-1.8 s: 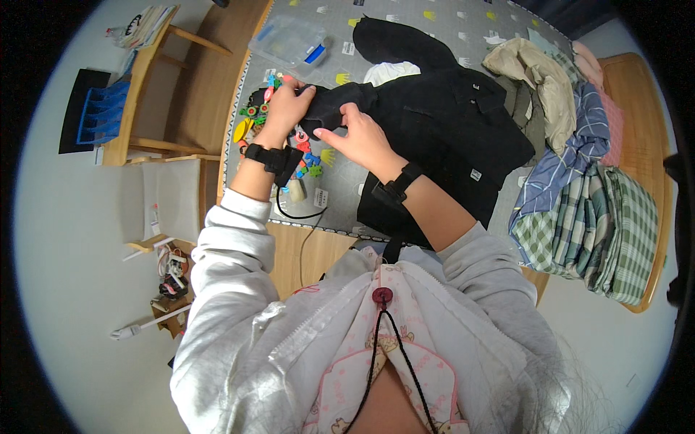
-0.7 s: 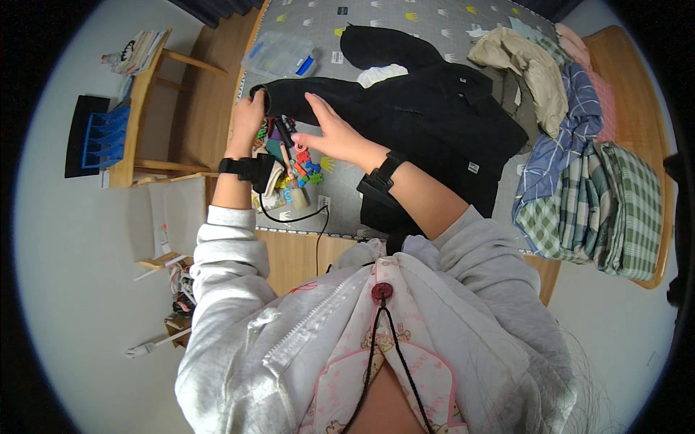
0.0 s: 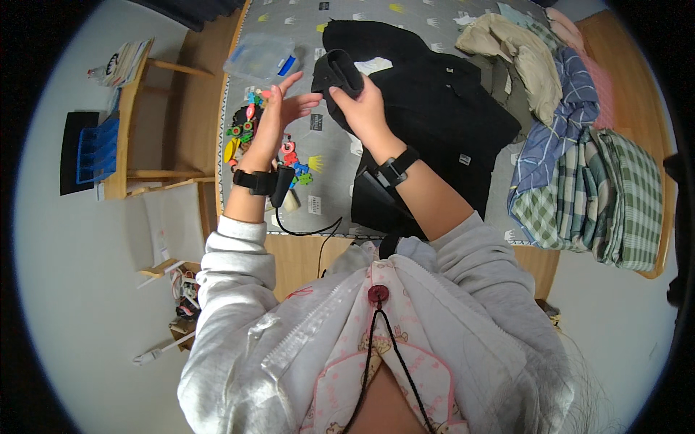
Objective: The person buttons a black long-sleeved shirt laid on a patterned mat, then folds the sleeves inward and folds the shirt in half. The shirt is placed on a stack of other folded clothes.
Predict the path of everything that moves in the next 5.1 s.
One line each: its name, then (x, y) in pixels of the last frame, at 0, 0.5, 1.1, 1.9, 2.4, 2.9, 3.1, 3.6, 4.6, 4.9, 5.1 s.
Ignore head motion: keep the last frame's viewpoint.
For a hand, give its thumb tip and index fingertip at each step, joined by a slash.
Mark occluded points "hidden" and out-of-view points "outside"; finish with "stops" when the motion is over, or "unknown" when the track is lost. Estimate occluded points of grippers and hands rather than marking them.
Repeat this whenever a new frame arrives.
black long-sleeved shirt: (428, 132) (425, 147) (431, 151) (423, 154) (423, 156) (420, 162) (421, 163) (417, 167) (426, 135) (432, 121) (433, 118)
left hand: (273, 86)/(301, 78) (359, 101)/(377, 81) (400, 91)/(398, 84) (373, 136)/(366, 125) (351, 187)/(342, 175) (354, 204)/(341, 190) (354, 207)/(340, 194) (343, 225)/(337, 222) (344, 161)/(336, 151) (345, 107)/(346, 106) (350, 77)/(351, 79)
right hand: (330, 90)/(337, 77) (435, 132)/(435, 119) (488, 143)/(494, 143) (502, 174)/(508, 178) (505, 218)/(507, 219) (495, 243)/(499, 240) (482, 236)/(487, 232) (466, 247)/(470, 243) (512, 198)/(511, 195) (535, 159)/(533, 158) (541, 135)/(539, 133)

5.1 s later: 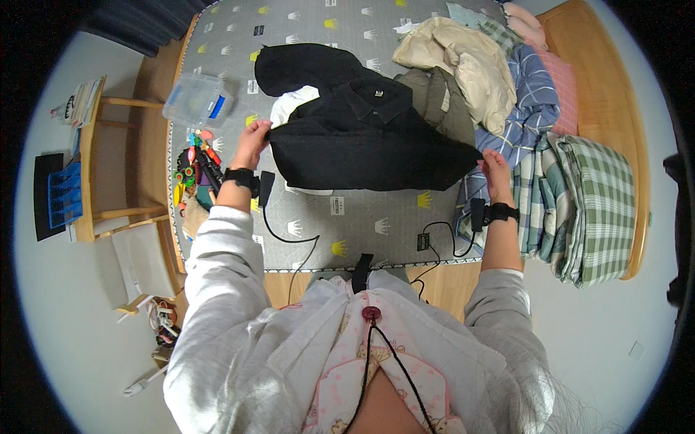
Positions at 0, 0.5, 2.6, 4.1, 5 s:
left hand: (268, 121)/(271, 122) (287, 95)/(288, 94) (323, 104)/(323, 94) (300, 168)/(294, 172) (298, 174)/(294, 175)
right hand: (485, 153)/(483, 150) (483, 131)/(481, 129) (407, 105)/(409, 99) (433, 187)/(443, 180) (434, 188)/(440, 186)

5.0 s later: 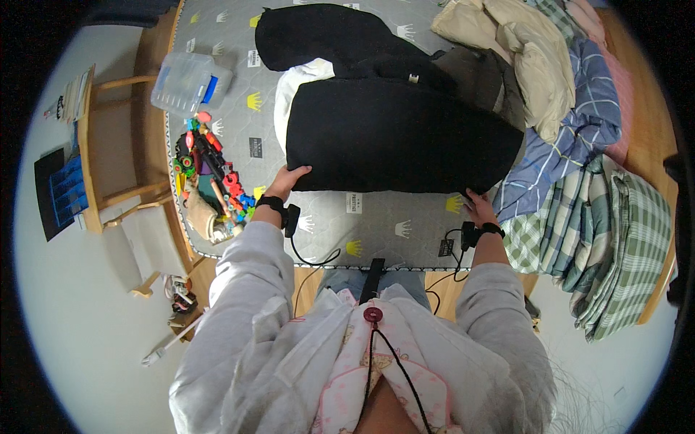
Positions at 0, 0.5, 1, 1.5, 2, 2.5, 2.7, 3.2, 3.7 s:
black long-sleeved shirt: (397, 130) (390, 132) (376, 176) (371, 221) (373, 232) (371, 236) (371, 235) (369, 236) (371, 230)
left hand: (309, 167)/(305, 163) (292, 167)/(290, 159) (289, 208)/(288, 198) (299, 246)/(296, 235) (307, 261)/(301, 251) (294, 219)/(288, 214) (297, 212)/(293, 210) (285, 202)/(281, 198) (297, 206)/(277, 196)
right hand: (467, 190)/(473, 185) (461, 192)/(462, 189) (458, 228)/(457, 223) (441, 268)/(442, 262) (444, 273)/(444, 263) (455, 217)/(458, 216) (454, 215)/(460, 213) (471, 207)/(469, 204) (459, 210)/(474, 202)

